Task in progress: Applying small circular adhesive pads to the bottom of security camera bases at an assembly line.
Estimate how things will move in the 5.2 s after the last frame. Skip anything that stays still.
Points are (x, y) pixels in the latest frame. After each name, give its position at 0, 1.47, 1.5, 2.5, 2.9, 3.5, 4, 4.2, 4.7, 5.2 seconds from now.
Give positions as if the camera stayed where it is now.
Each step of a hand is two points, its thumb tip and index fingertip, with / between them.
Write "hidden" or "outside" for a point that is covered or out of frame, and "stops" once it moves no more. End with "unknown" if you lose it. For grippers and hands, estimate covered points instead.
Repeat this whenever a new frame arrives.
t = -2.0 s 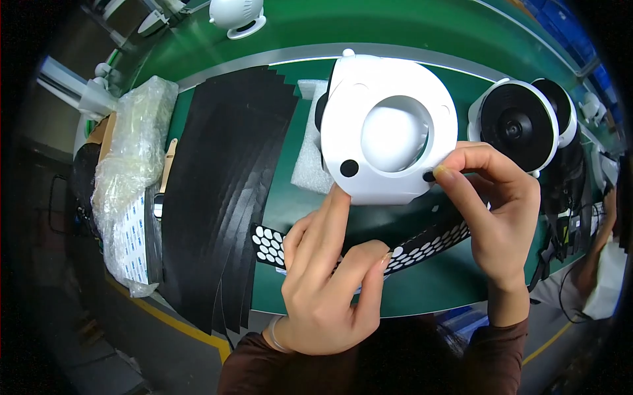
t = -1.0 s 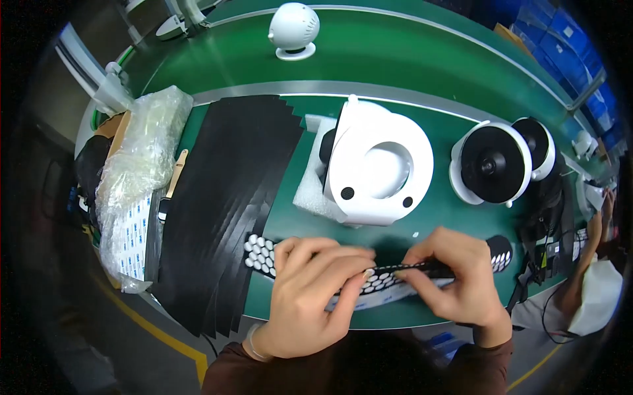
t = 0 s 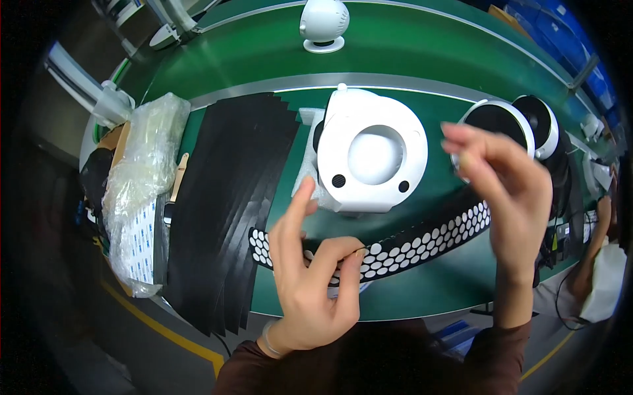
black strip of round adhesive pads: (376, 261) (368, 257) (368, 257) (371, 273) (381, 274) (377, 276) (379, 278) stops
left hand: (351, 256)/(352, 253) (352, 252)/(352, 252) (352, 252)/(352, 252) (348, 270)/(353, 263) (365, 272)/(367, 263) stops
right hand: (463, 168)/(452, 161) (426, 137)/(425, 139) (426, 139)/(424, 139) (421, 247)/(417, 223) (402, 268)/(399, 256) (393, 270)/(394, 256) (394, 270)/(399, 258) (393, 272)/(399, 259) (402, 273)/(405, 260) (401, 269)/(403, 261)

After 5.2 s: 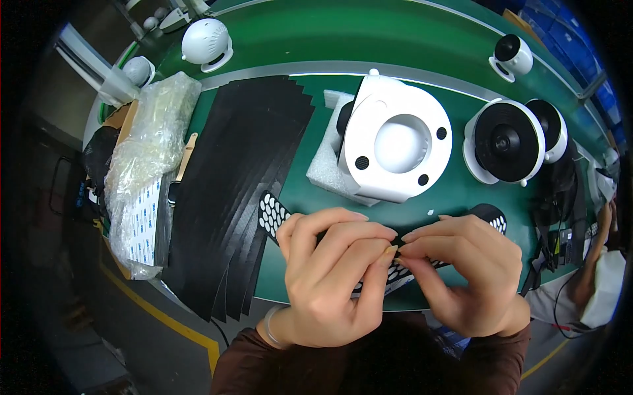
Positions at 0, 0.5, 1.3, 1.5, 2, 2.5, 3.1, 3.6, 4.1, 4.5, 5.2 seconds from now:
white round camera with ring base: (397, 137) (397, 137) (380, 131) (377, 133) (377, 134) (370, 136) (388, 111) (410, 9) (445, 24) (514, 45) (514, 45)
white round camera with ring base: (207, 44) (207, 44) (207, 44) (207, 44) (207, 44) (207, 44) (207, 44) (207, 44) (207, 44) (407, 7) (383, 144)
black strip of round adhesive pads: (396, 269) (391, 248) (392, 240) (392, 239) (392, 239) (392, 239) (386, 244) (377, 269) (371, 276) (376, 262) (379, 251)
small round black pad: (422, 180) (422, 180) (422, 180) (422, 180) (422, 180) (422, 180) (432, 159) hidden hidden hidden hidden
small round black pad: (441, 133) (441, 133) (441, 133) (441, 133) (441, 133) (441, 133) (461, 118) hidden hidden hidden hidden
left hand: (381, 254)/(380, 249) (370, 235)/(368, 233) (377, 236)/(366, 240) (377, 235)/(366, 239) (379, 232)/(363, 241) (380, 232)/(363, 240) (368, 236)/(357, 243) (358, 269)/(360, 270) (361, 277)/(360, 276) (359, 266)/(362, 258) (366, 249)/(363, 246)
right hand: (417, 257)/(422, 248) (475, 182)/(479, 171) (407, 106)/(410, 108) (405, 106)/(411, 107) (406, 104)/(412, 106) (392, 108)/(402, 67) (404, 68)/(395, 68) (432, 42)/(428, 41) (445, 46)/(439, 39) (365, 26)/outside (388, 86)/(410, 95)

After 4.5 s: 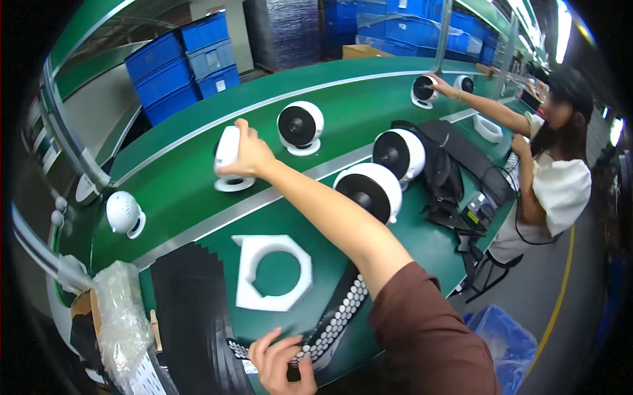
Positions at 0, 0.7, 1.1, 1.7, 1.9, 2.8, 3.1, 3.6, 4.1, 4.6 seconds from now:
white round camera with ring base: (231, 158) (267, 272) (260, 280) stops
black strip of round adhesive pads: (312, 348) (310, 339) (312, 349) (318, 345) (324, 342) (314, 341) (312, 336) (317, 337) (318, 336) (305, 348)
left hand: (303, 356)/(299, 350) (301, 343)/(297, 343) (299, 350)/(302, 347) (306, 342)/(304, 341) (313, 337)/(312, 338) (296, 340)/(296, 340) (302, 343)/(300, 340) (312, 344)/(309, 340) (314, 344)/(309, 341) (294, 356)/(289, 349)
right hand: (221, 172)/(238, 123) (247, 233)/(272, 218) (326, 323)/(314, 312) (322, 330)/(316, 326) (328, 329)/(324, 326) (327, 322)/(324, 320) (305, 259)/(305, 255) (302, 261)/(302, 257) (302, 259)/(309, 253) (320, 334)/(305, 325)

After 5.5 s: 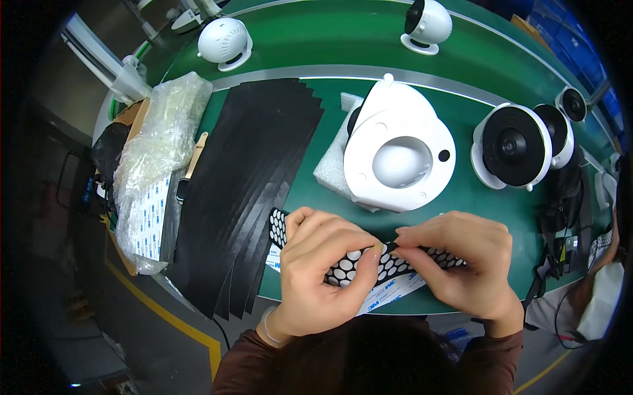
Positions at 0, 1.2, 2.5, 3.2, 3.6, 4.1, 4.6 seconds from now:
black strip of round adhesive pads: (388, 264) (390, 256) (374, 265) stops
right hand: (406, 249)/(410, 240) (418, 241)/(417, 236) (411, 128)/(413, 118) (416, 125)/(418, 119) (419, 127)/(420, 121) (413, 132)/(417, 128) (412, 135)/(417, 131)

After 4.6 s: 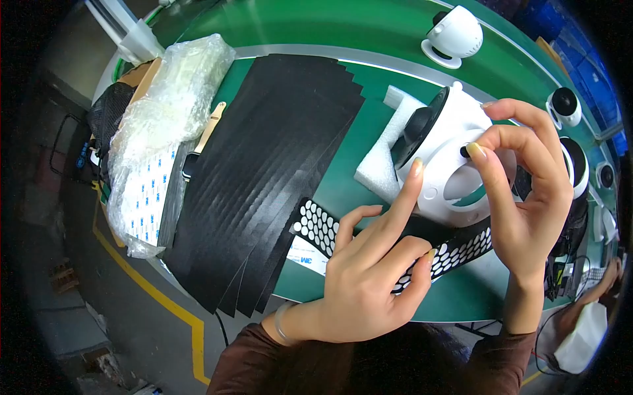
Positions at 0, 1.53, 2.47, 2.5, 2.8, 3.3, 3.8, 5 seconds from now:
black strip of round adhesive pads: (409, 274) (435, 289) (431, 282) (432, 282) (434, 284) (432, 277) (434, 282) (429, 270)
small round black pad: (465, 151) (445, 141) stops
left hand: (416, 261)/(418, 253) (422, 274)/(424, 275) (418, 271)/(419, 273) (418, 270)/(420, 273) (420, 271)/(421, 274) (415, 266)/(420, 267) (420, 272)/(427, 270) (417, 269)/(420, 263)
right hand: (478, 152)/(484, 149) (448, 281)/(456, 272) (448, 276)/(455, 268) (448, 275)/(456, 268) (449, 275)/(458, 268) (474, 273)/(484, 266) (449, 277)/(459, 270) (474, 218)/(478, 212)

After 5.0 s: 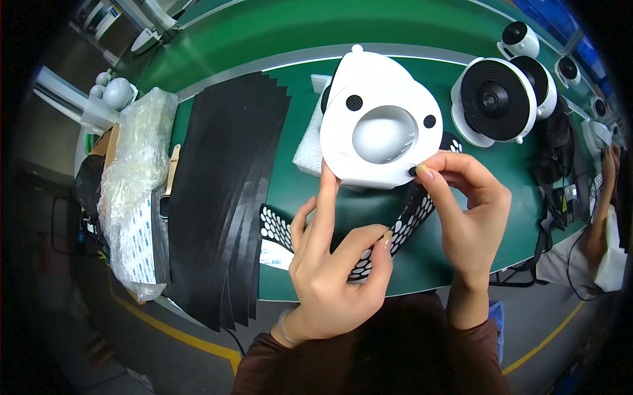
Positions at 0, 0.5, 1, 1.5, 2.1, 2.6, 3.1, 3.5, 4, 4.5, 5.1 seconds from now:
black strip of round adhesive pads: (392, 240) (393, 243) (387, 259) (405, 267) (409, 266) (408, 263) (407, 263) (408, 264) (407, 258) (383, 261) (382, 267)
left hand: (379, 242)/(378, 235) (370, 247)/(373, 234) (368, 262)/(372, 249) (390, 264)/(388, 259) (392, 256)/(395, 252) (391, 255)/(391, 252) (390, 255)/(390, 252) (391, 255)/(391, 252) (386, 254)/(388, 249) (389, 242)/(383, 230) (393, 242)/(384, 238)
right hand: (422, 172)/(426, 163) (422, 174)/(426, 170) (442, 201)/(449, 173) (428, 254)/(430, 245) (425, 253)/(428, 241) (421, 254)/(427, 244) (423, 250)/(427, 242) (422, 250)/(428, 241) (426, 247)/(430, 237) (384, 167)/(388, 161) (387, 165)/(388, 161)

